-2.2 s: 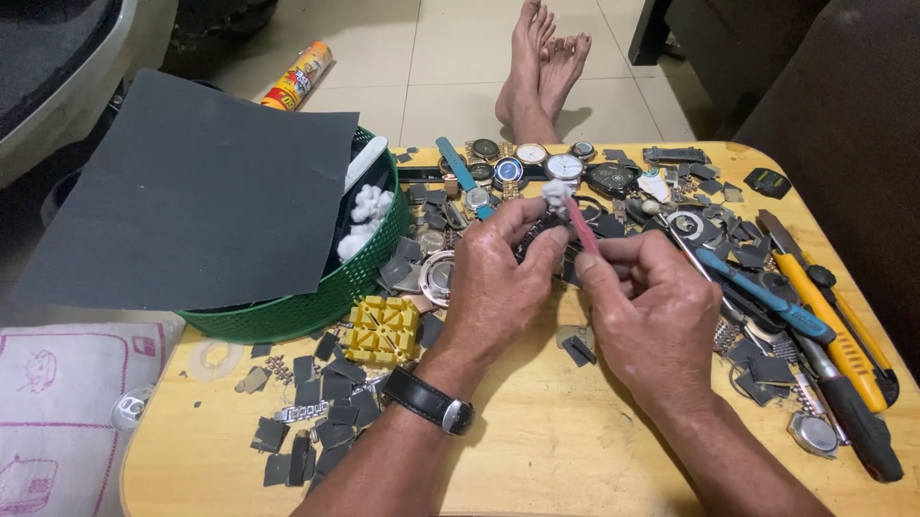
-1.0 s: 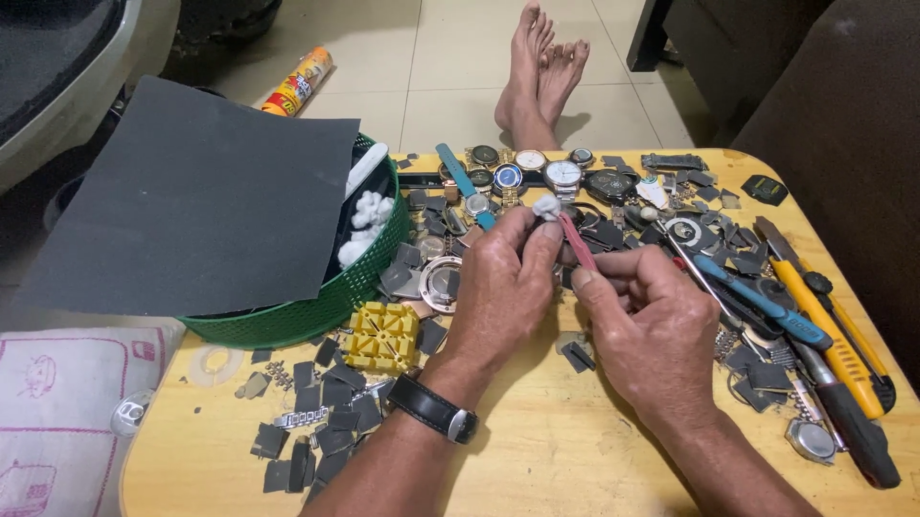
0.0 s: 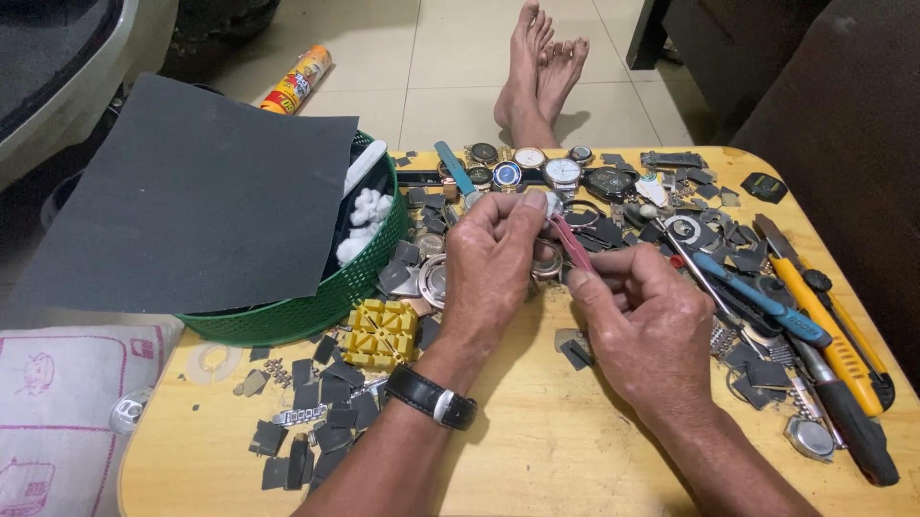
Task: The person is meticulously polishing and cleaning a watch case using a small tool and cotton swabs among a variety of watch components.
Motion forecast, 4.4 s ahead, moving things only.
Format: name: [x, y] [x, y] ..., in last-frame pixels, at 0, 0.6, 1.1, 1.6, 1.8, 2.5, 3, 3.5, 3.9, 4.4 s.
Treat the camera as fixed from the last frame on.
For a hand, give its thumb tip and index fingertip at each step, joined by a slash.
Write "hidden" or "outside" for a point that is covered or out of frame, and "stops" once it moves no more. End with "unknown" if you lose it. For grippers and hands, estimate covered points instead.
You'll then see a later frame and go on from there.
small dark metal wristwatch: hidden hidden hidden hidden [528, 229] [542, 226] [552, 225] hidden hidden hidden
left hand: [540, 206]/[544, 212] [529, 208]/[535, 210] [532, 217]/[546, 201] [552, 220]/[555, 212] [544, 237]/[546, 181] [547, 224]/[554, 196] [543, 215]/[551, 195] [552, 227]/[553, 194] [545, 217]/[557, 193] [545, 220]/[555, 193]
right hand: [580, 280]/[587, 273] [581, 282]/[590, 268] [586, 277]/[592, 246] [585, 278]/[584, 266] [588, 278]/[589, 266] [584, 282]/[591, 263] [588, 275]/[597, 259] [579, 282]/[586, 265] stops

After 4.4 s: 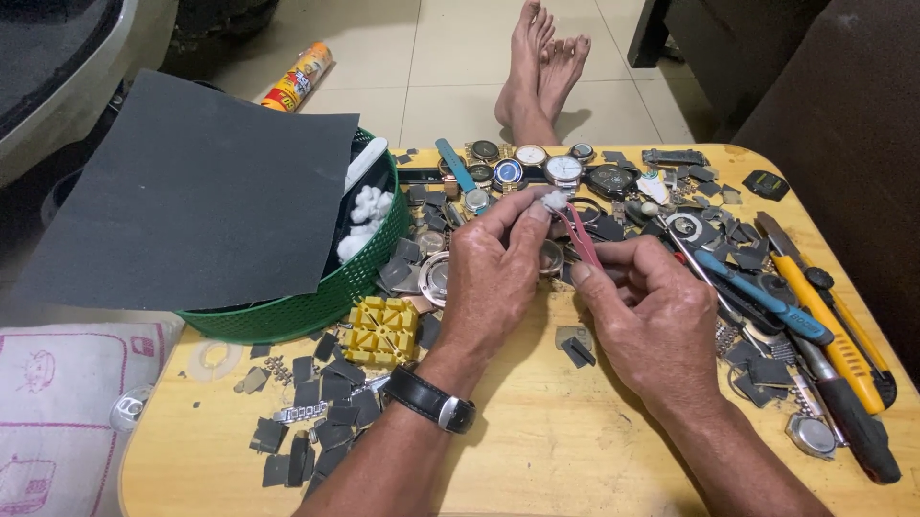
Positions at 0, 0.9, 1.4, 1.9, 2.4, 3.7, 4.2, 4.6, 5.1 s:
pink tweezers: [582, 240] [589, 239] [603, 230] [607, 227] [618, 226] [600, 228] [534, 225] [432, 210] [521, 232]
small cotton wad: [555, 200] [558, 203] [577, 188] [581, 185] [613, 189] [574, 191] [503, 196] [397, 180] hidden
small dark metal wristwatch: hidden [548, 215] [567, 211] [579, 210] [534, 141] hidden [529, 167] stops
left hand: [545, 216]/[555, 189] [544, 234]/[541, 181] [558, 243]/[561, 209] [565, 239]/[573, 201] [533, 153]/[523, 151] [569, 200]/[573, 176] [472, 192]/[487, 157] [351, 147]/[335, 107] [386, 134]/[343, 132]
right hand: [583, 276]/[591, 261] [594, 276]/[599, 270] [601, 264]/[610, 258] [605, 261]/[614, 256] [611, 260]/[621, 258] [598, 262]/[608, 257] [545, 253]/[547, 240] [448, 236]/[443, 234] [533, 248]/[531, 238]

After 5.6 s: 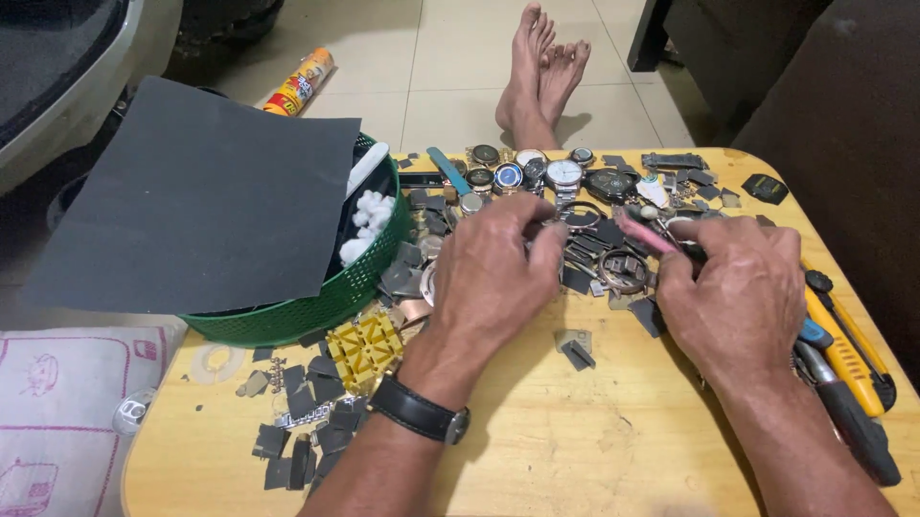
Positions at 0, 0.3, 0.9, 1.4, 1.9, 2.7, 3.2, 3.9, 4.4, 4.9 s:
pink tweezers: [644, 234] [622, 234] hidden hidden hidden hidden hidden [628, 229] stops
small shiny metal watch part: hidden hidden hidden [543, 201] [522, 203] [532, 210] [543, 221] hidden hidden hidden
left hand: [550, 232]/[553, 219] [549, 243]/[551, 238] [547, 247]/[551, 241] [541, 216]/[550, 227] [524, 212]/[536, 223] [536, 218]/[540, 222] [542, 235]/[552, 198] [575, 263]/[577, 272] [569, 255]/[568, 271] [568, 254]/[577, 255]
right hand: [680, 256]/[675, 232] [610, 272]/[634, 248] [601, 242]/[598, 232] [584, 249]/[588, 234] [588, 293]/[585, 280] [592, 290]/[599, 279] [599, 292]/[616, 304] [624, 255]/[612, 247] [598, 263]/[600, 242] [600, 262]/[607, 246]

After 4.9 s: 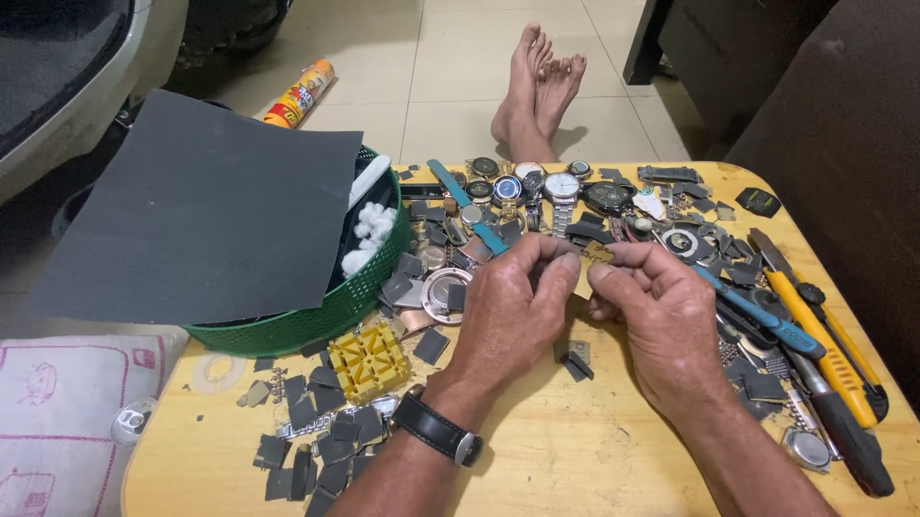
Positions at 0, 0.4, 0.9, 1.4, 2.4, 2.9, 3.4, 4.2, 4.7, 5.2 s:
small shiny metal watch part: hidden hidden [571, 260] [569, 259] [562, 265] [562, 268] [562, 266] [598, 259] [593, 271] [589, 273]
small folded sandpaper piece: [597, 253] [592, 260] [587, 272] [581, 258] [589, 278] [588, 278] [585, 269] [611, 260] [603, 265] [599, 268]
left hand: [567, 263]/[576, 264] [566, 267]/[577, 256] [558, 265]/[576, 252] [564, 270]/[577, 253] [568, 279]/[582, 254] [570, 285]/[581, 256] [571, 281]/[577, 251] [579, 278]/[586, 260] [579, 284]/[589, 280] [571, 280]/[582, 281]
right hand: [599, 271]/[605, 254] [593, 279]/[601, 258] [597, 286]/[593, 258] [592, 281]/[593, 254] [614, 281]/[594, 254] [593, 269]/[600, 247] [591, 264]/[601, 248] [624, 251]/[624, 250] [612, 250]/[619, 245] [605, 254]/[613, 249]

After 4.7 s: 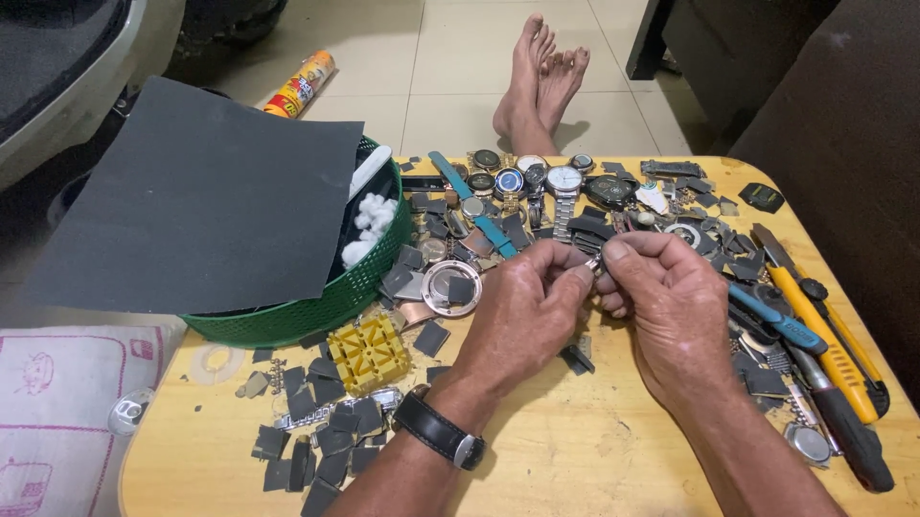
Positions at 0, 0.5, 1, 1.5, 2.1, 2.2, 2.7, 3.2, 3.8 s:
small folded sandpaper piece: [604, 258] [600, 262] [611, 254] [583, 264] [588, 266] [593, 264] [584, 269] [594, 261] [603, 259]
left hand: [580, 277]/[590, 273] [571, 273]/[583, 274] [571, 275]/[584, 273] [567, 282]/[570, 242] [566, 274]/[572, 238] [563, 273]/[569, 237] [562, 272]/[569, 236] [578, 264]/[564, 235] [582, 290]/[588, 274]
right hand: [613, 244]/[620, 239] [606, 248]/[614, 243] [626, 239]/[630, 234] [593, 259]/[597, 253] [599, 256]/[600, 250] [604, 248]/[607, 245] [590, 260]/[592, 249] [602, 251]/[599, 266] [616, 246]/[612, 243]

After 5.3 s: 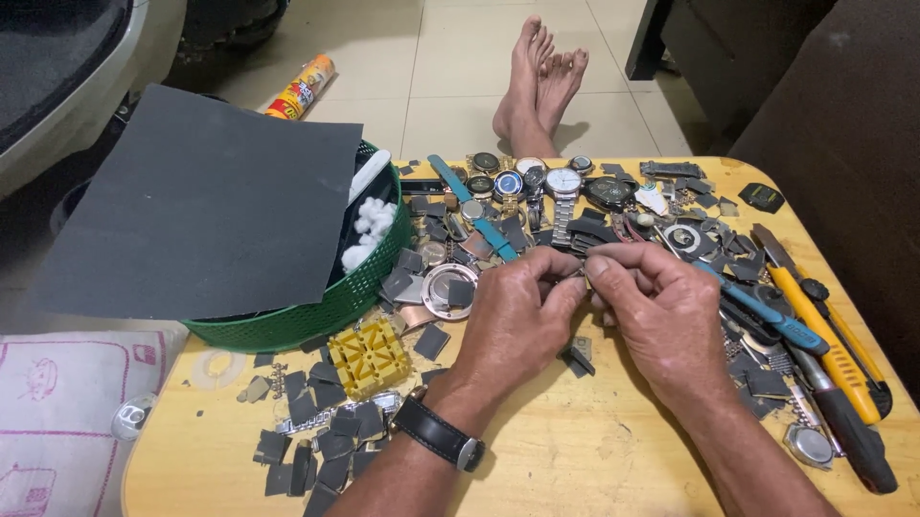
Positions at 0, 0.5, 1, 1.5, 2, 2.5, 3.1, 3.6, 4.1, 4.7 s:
small folded sandpaper piece: [588, 267] [593, 266] [595, 263] [592, 265] [589, 266] [592, 262] [590, 264] [592, 266] [615, 258] [596, 262]
left hand: [576, 287]/[580, 275] [579, 283]/[577, 262] [580, 285]/[578, 261] [578, 279]/[573, 257] [575, 281]/[573, 257] [579, 286]/[580, 262] [578, 280]/[576, 258] [577, 280]/[577, 253] [573, 271]/[571, 247] [579, 277]/[582, 252]
right hand: [594, 263]/[593, 251] [601, 261]/[603, 248] [604, 254]/[602, 245] [598, 257]/[597, 248] [595, 259]/[595, 250] [600, 254]/[601, 244] [598, 258]/[598, 248] [599, 258]/[600, 248] [630, 244]/[622, 236] [606, 252]/[618, 239]

